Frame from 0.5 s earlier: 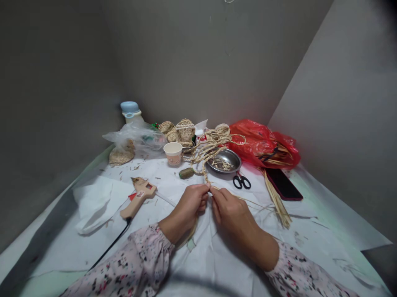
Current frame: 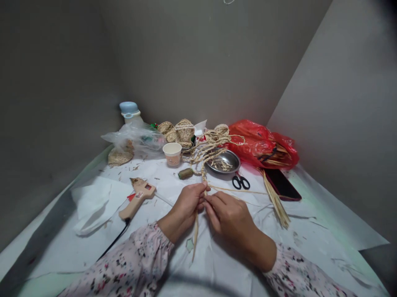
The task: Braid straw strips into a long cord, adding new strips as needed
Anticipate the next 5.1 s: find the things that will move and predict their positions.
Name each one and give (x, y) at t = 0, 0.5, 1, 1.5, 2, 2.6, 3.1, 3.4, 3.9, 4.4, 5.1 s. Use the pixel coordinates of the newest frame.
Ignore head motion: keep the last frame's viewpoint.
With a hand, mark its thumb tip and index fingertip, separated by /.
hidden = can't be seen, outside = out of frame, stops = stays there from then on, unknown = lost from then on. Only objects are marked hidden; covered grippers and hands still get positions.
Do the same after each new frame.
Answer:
braided straw cord: (205, 181) (210, 182) (209, 182) (205, 179) (208, 180) (214, 181) (213, 181) (212, 182) (212, 181) (213, 179) (218, 179)
left hand: (210, 183)/(207, 192) (215, 187)/(214, 196) (217, 186)/(211, 199) (212, 183)/(204, 191) (215, 186)/(214, 195) (219, 188)/(219, 199) (219, 190)/(220, 200) (221, 193)/(219, 202) (211, 192)/(211, 200) (212, 192)/(213, 200) (218, 205)/(217, 206)
right hand: (211, 205)/(204, 199) (219, 188)/(217, 189) (217, 191)/(215, 194) (215, 197)/(206, 187) (218, 184)/(211, 188) (216, 189)/(213, 193) (216, 190)/(213, 189) (214, 192)/(211, 192) (216, 190)/(212, 193) (216, 188)/(213, 190) (217, 185)/(216, 188)

